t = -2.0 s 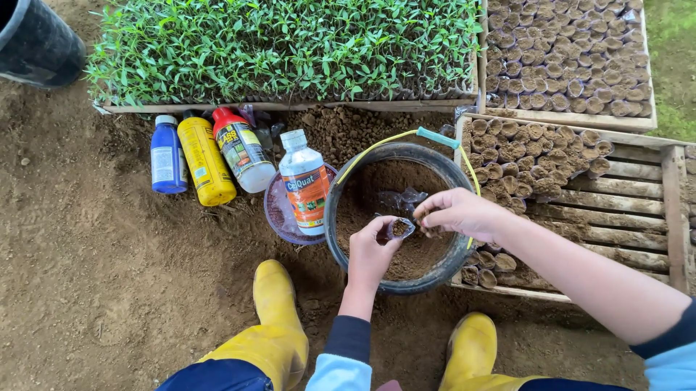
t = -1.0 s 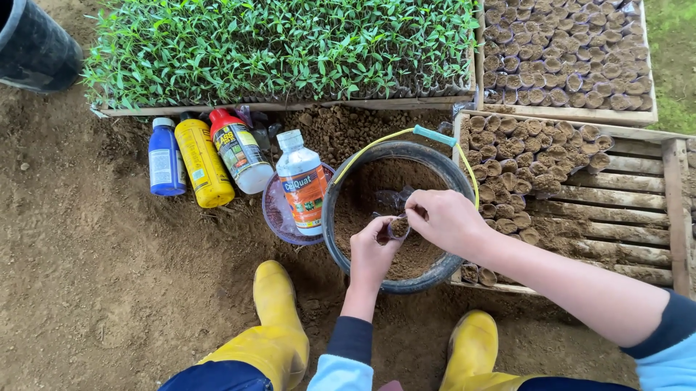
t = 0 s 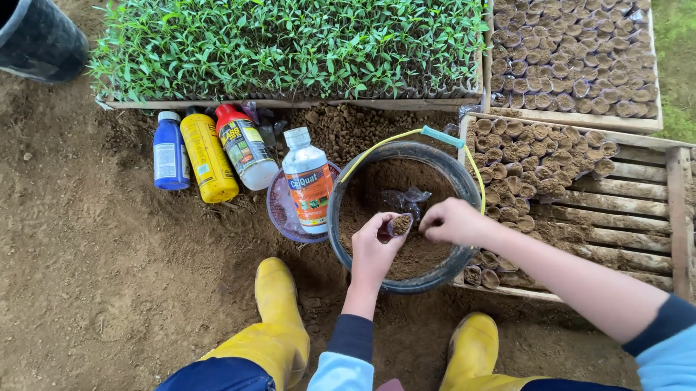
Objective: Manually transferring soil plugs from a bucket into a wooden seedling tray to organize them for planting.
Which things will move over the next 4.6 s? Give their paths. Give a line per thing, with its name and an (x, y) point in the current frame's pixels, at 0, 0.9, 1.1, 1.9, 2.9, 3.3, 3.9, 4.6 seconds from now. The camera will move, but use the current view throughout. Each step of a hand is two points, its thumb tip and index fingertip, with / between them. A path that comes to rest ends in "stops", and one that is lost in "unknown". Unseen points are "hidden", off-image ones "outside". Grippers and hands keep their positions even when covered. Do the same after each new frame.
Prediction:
right hand: (426, 235)/(421, 231) (407, 223)/(407, 198) (406, 229)/(408, 208) (404, 252)/(398, 243) (408, 223)/(399, 218) (425, 206)/(411, 205) (432, 258)/(436, 260) (408, 218)/(401, 220)

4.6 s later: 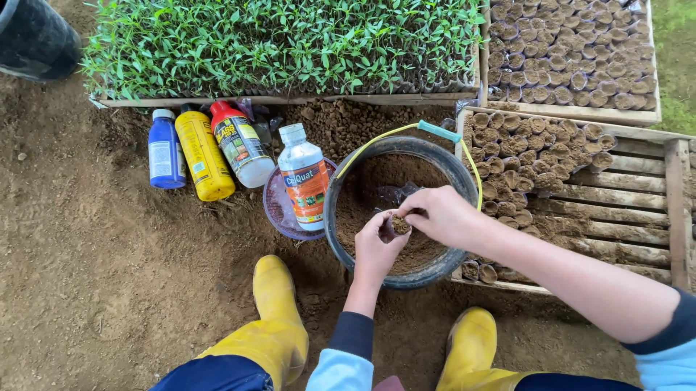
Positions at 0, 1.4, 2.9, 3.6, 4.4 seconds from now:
small plastic seedling bag (soil plug): (398, 226) (390, 218) (403, 220) (406, 223) (424, 209)
left hand: (408, 235)/(396, 216) (402, 226)/(388, 204) (411, 234)/(400, 208) (422, 232)/(405, 207) (423, 229)/(408, 190)
right hand: (408, 215)/(401, 217) (422, 236)/(426, 227) (398, 234)/(404, 201) (399, 207)/(402, 202) (404, 212)/(405, 189)

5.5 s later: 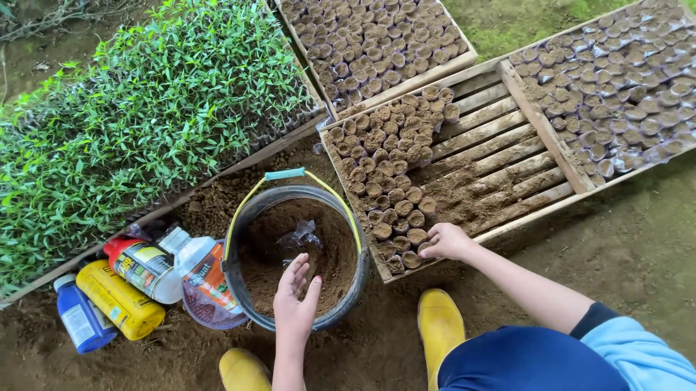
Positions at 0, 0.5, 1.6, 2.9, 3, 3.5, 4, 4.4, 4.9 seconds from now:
small plastic seedling bag (soil plug): hidden hidden (292, 245) (292, 264) (286, 266) (284, 263) (285, 261) (288, 265) (278, 271)
left hand: (317, 279)/(305, 256) (315, 281)/(303, 258) (273, 273)/(256, 256) (288, 293)/(273, 266) (292, 292)/(275, 264) (286, 279)/(275, 259) (284, 277)/(270, 260) (283, 280)/(267, 257) (273, 279)/(271, 278)
right hand: (419, 256)/(428, 237) (418, 254)/(427, 239) (296, 252)/(321, 255) (304, 264)/(299, 259) (301, 266)/(297, 261) (292, 243)/(292, 240) (288, 252)/(285, 234) (295, 252)/(281, 237) (280, 265)/(265, 241)

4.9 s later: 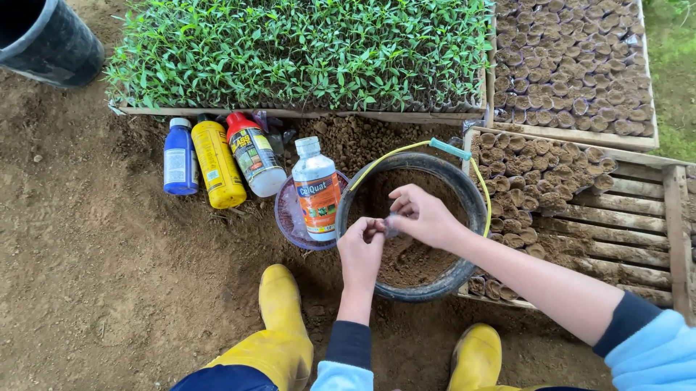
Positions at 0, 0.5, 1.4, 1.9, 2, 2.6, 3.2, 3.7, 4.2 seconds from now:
small plastic seedling bag (soil plug): (389, 227) (380, 222) (398, 233) (356, 217) (348, 220) (382, 229) (393, 237) stops
left hand: (381, 231)/(383, 230) (374, 228)/(378, 219) (394, 247)/(397, 233) (358, 226)/(357, 207) (351, 222)/(350, 205) (380, 235)/(386, 222) (390, 243)/(394, 226) stops
right hand: (393, 223)/(391, 195) (405, 275)/(394, 268) (403, 243)/(393, 229) (398, 229)/(383, 224) (374, 240)/(363, 237) (411, 272)/(404, 270) (409, 242)/(399, 228) (422, 230)/(403, 223) (419, 273)/(415, 271)

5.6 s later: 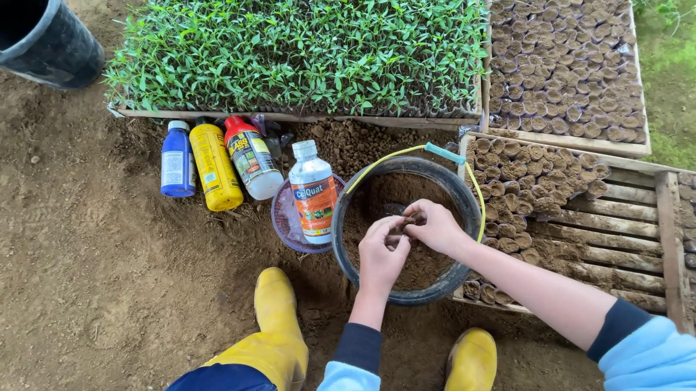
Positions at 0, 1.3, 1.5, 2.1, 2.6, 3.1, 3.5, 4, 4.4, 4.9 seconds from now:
left hand: (403, 237)/(403, 219) (406, 241)/(401, 222) (404, 243)/(399, 225) (403, 243)/(399, 228) (408, 244)/(406, 224) (399, 238)/(390, 215) (406, 241)/(396, 218) (411, 247)/(401, 225) (414, 246)/(402, 223) (414, 244)/(411, 221)
right hand: (408, 229)/(407, 214) (416, 279)/(412, 276) (420, 257)/(415, 254) (412, 235)/(397, 222) (403, 236)/(409, 217) (408, 249)/(405, 239) (421, 282)/(417, 283) (416, 234)/(412, 226) (411, 222)/(414, 203) (398, 234)/(410, 209)

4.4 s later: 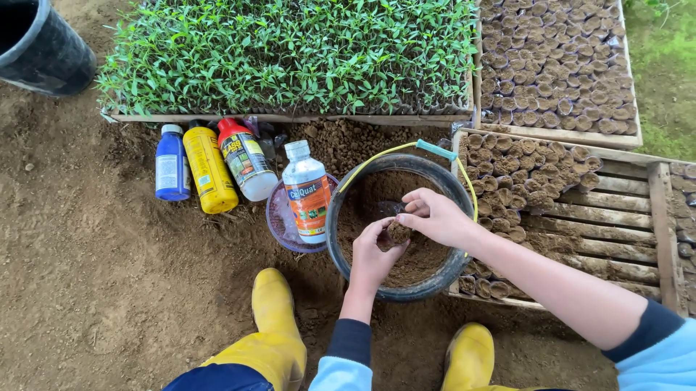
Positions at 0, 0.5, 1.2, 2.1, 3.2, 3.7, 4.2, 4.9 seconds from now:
small plastic seedling bag (soil plug): (396, 231) (392, 236) (401, 235) (416, 233) (524, 241) (502, 285) stops
left hand: (406, 243)/(394, 221) (406, 241)/(402, 218) (406, 244)/(403, 219) (423, 246)/(416, 221) (436, 251)/(424, 223) (428, 254)/(423, 230) (420, 252)/(419, 231) (412, 247)/(414, 229)
right hand: (403, 219)/(406, 200) (390, 232)/(402, 207) (394, 218)/(397, 208) (413, 214)/(407, 216) (514, 237)/(510, 226) (500, 287)/(502, 276) (492, 284)/(491, 274) (499, 277)/(496, 274)

